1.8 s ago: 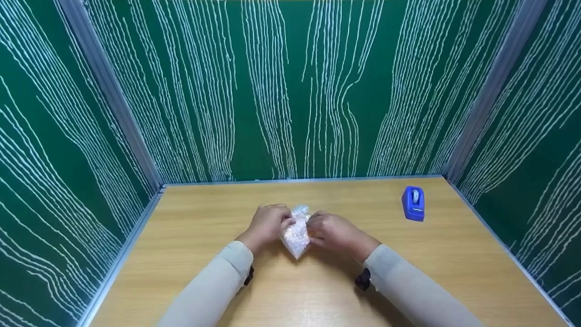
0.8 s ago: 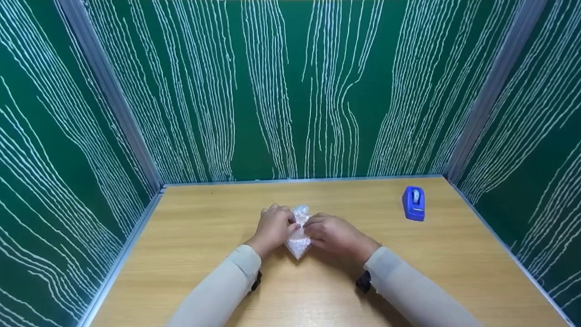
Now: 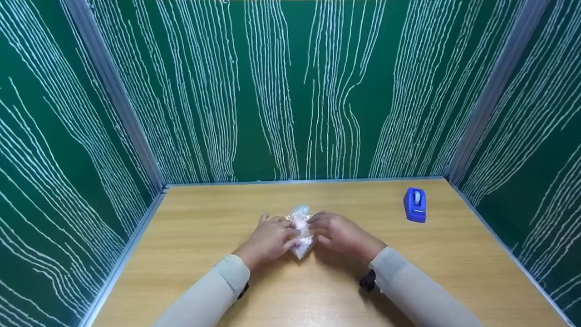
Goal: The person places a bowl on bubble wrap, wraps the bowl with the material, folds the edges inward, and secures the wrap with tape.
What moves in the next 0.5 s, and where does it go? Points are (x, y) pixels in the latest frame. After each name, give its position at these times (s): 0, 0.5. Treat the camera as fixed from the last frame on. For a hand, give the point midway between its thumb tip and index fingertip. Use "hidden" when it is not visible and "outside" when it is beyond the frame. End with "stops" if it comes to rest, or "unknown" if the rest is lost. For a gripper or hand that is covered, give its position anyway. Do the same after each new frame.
right hand: (323, 230) (350, 203)

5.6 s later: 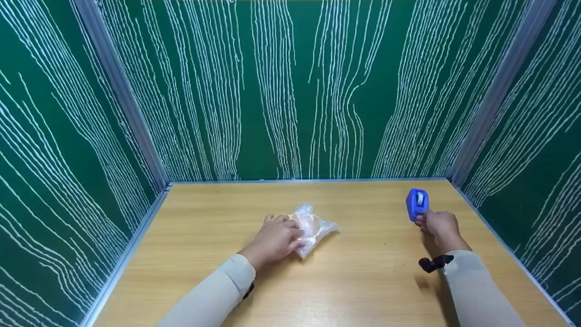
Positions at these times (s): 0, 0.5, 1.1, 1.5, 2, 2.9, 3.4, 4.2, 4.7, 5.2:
piece of clear tape: hidden hidden hidden hidden hidden (422, 217) (372, 208) (316, 218) hidden hidden
right hand: (440, 213) (440, 216) (439, 219) (438, 220) (437, 220) (432, 218) (385, 211) (329, 223) (325, 226) (324, 226)

